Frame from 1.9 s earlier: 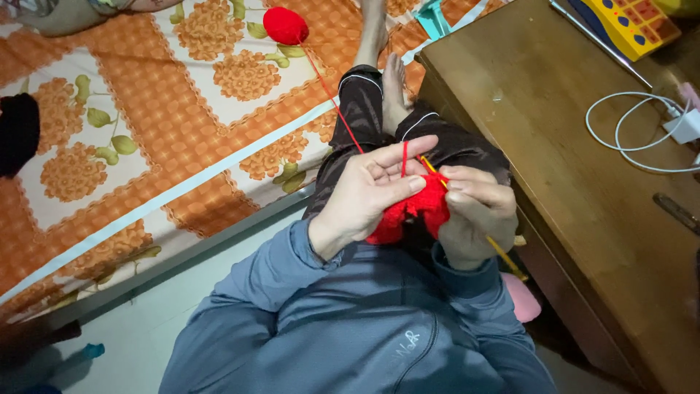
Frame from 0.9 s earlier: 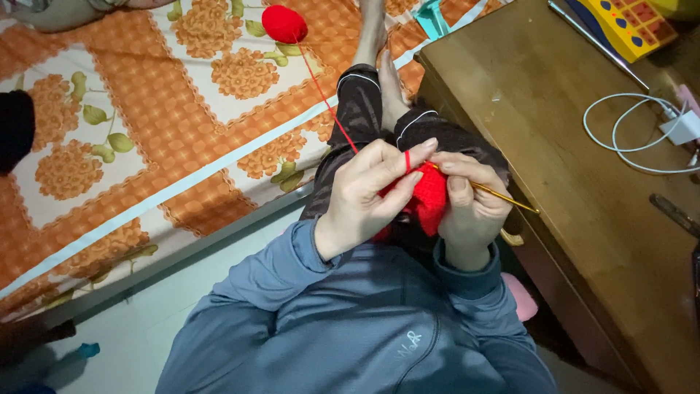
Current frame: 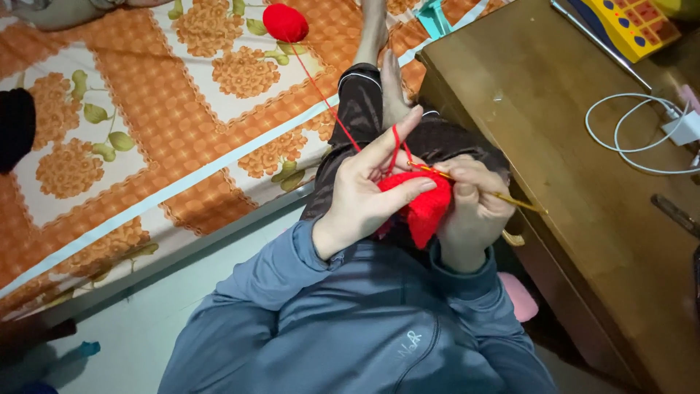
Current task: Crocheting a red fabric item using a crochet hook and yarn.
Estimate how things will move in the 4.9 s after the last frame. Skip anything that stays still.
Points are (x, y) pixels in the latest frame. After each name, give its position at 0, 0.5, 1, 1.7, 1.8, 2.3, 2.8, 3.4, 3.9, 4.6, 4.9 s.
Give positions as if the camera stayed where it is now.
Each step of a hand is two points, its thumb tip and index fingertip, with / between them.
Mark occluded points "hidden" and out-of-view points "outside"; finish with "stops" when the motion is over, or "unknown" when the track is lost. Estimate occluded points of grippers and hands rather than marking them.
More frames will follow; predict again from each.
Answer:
red crocheted fabric piece: (421, 205) (404, 209) (398, 216) (414, 204) (414, 201) (385, 198) (400, 200) (426, 189) (475, 196) (468, 198) (470, 201)
gold crochet hook: (478, 187) (494, 207) (513, 203) (468, 173) (467, 168) (447, 163) (466, 161) (534, 146) (557, 169) (546, 182) (545, 192)
left hand: (430, 184)/(413, 116) (424, 186)/(417, 118) (415, 192)/(431, 135) (434, 181)/(437, 126) (427, 180)/(432, 133) (385, 165)/(392, 131) (404, 168)/(406, 127) (400, 164)/(424, 99) (465, 188)/(470, 120) (466, 156)/(478, 137) (464, 161)/(477, 134)
right hand: (463, 181)/(453, 176) (462, 196)/(452, 188) (483, 194)/(464, 191) (448, 167)/(442, 172) (448, 163)/(440, 166) (402, 182)/(415, 175) (413, 164)/(418, 154) (489, 139)/(493, 143) (524, 158)/(525, 162) (522, 172)/(519, 174) (518, 179)/(519, 180)

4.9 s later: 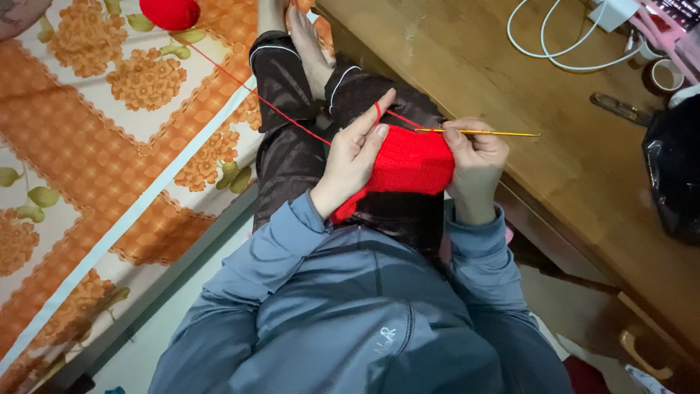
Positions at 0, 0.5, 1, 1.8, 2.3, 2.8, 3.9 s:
red crocheted fabric piece: (405, 164) (382, 183) (395, 178) (355, 153) (351, 153) (344, 142) (326, 125)
gold crochet hook: (477, 131) (459, 143) (458, 148) (488, 114) (473, 86) stops
left hand: (383, 125)/(389, 91) (370, 99)/(379, 94) (405, 157)/(402, 120) (349, 123)/(340, 79) (342, 125)/(333, 71) (219, 132)/(228, 72) (308, 152)/(292, 112)
right hand: (448, 125)/(450, 125) (429, 142)/(432, 139) (428, 136)/(431, 133) (489, 78)/(475, 77) (414, 134)/(397, 107) (375, 118)/(385, 101) (371, 84)/(388, 70)

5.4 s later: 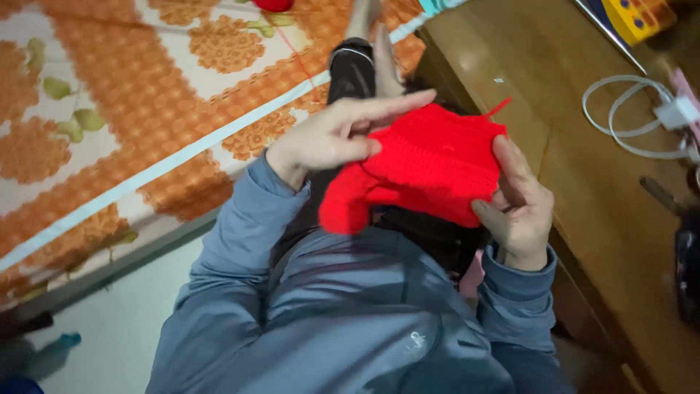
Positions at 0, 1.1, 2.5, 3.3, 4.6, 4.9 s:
red crocheted fabric piece: (427, 164) (448, 186) (454, 184) (456, 182) (454, 189) (459, 188)
left hand: (388, 146)/(426, 94) (479, 138)/(477, 138) (476, 200)/(504, 158) (454, 191)/(503, 186) (467, 207)/(511, 153) (461, 207)/(505, 148)
right hand: (471, 201)/(502, 145) (448, 198)/(464, 165) (495, 194)/(507, 175) (517, 176)/(526, 178) (505, 178)/(511, 176) (510, 188)/(508, 178)

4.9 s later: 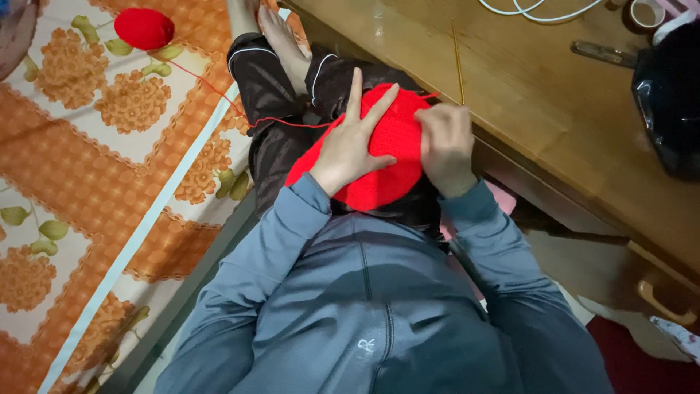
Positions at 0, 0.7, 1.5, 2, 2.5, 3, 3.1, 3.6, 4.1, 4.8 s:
red crocheted fabric piece: (377, 148) (370, 151) (371, 152) (357, 149) (357, 148) (358, 149) (358, 150) (360, 148) (374, 152) (259, 130)
left hand: (390, 165)/(395, 87) (382, 171)/(357, 85) (382, 149)/(378, 90) (400, 151)/(413, 125) (393, 155)/(410, 139) (395, 158)/(411, 141) (391, 158)/(412, 142) (384, 162)/(418, 134) (376, 106)/(376, 86) (198, 110)/(231, 107)
right hand: (427, 122)/(419, 114) (404, 177)/(399, 155) (412, 177)/(405, 157) (422, 131)/(436, 104) (438, 117)/(430, 107) (428, 110)/(433, 104) (433, 109)/(438, 102) (436, 111)/(439, 107) (428, 119)/(431, 111) (246, 27)/(245, 23)

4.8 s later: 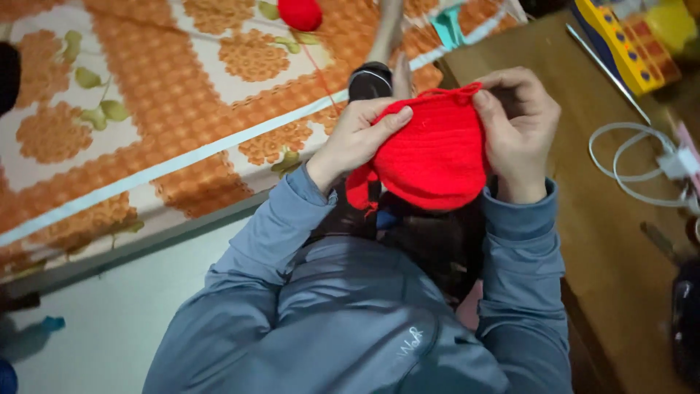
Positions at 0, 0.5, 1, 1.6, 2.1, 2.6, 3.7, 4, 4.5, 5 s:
red crocheted fabric piece: (427, 151) (386, 115) (378, 117) (398, 118) (389, 100) (387, 109) (394, 174) (392, 170) (396, 157) (399, 158)
left hand: (407, 111)/(418, 123) (342, 85)/(362, 87) (310, 77)/(340, 71) (355, 137)/(359, 118) (347, 94)/(333, 48) (338, 63)/(349, 42) (383, 138)/(388, 138) (370, 128)/(373, 145) (364, 133)/(372, 137) (395, 153)/(402, 147)
right hand: (478, 87)/(480, 85) (437, 125)/(437, 102) (440, 127)/(426, 106) (453, 117)/(443, 107) (421, 126)/(438, 94) (405, 160)/(407, 139) (428, 142)/(446, 118) (443, 139)/(449, 114) (432, 144)/(449, 107) (432, 142)/(449, 124)

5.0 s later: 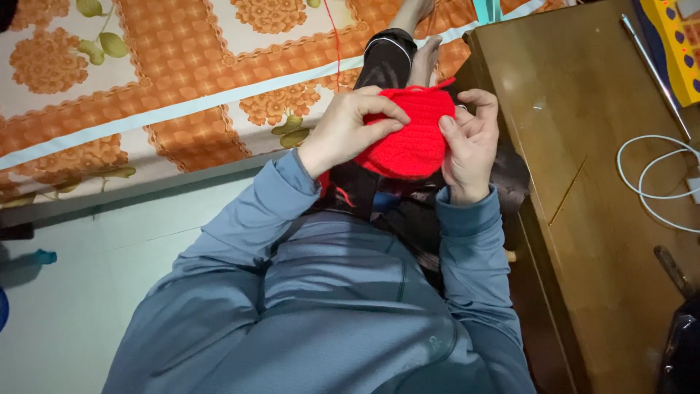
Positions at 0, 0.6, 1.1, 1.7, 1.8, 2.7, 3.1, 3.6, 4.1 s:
red crocheted fabric piece: (405, 134) (407, 132) (391, 127) (392, 121) (394, 122) (428, 184) (417, 192) (423, 207) (352, 213)
gold crochet hook: (568, 189) (568, 189) (568, 189) (568, 189) (568, 189) (579, 182) (589, 193) (576, 245) (485, 229)
left hand: (399, 127)/(408, 120) (402, 121)/(390, 118) (381, 100)/(363, 93) (365, 81)/(371, 78) (366, 80)/(369, 82) (409, 140)/(416, 138) (403, 145)/(406, 142) (407, 174)/(420, 186) (359, 197)/(372, 174)
right hand: (446, 117)/(468, 97) (450, 115)/(466, 98) (467, 124)/(461, 84) (441, 117)/(461, 85) (441, 119)/(461, 86) (587, 185)/(585, 191) (587, 197)/(598, 202) (586, 241)/(581, 226) (494, 230)/(470, 218)

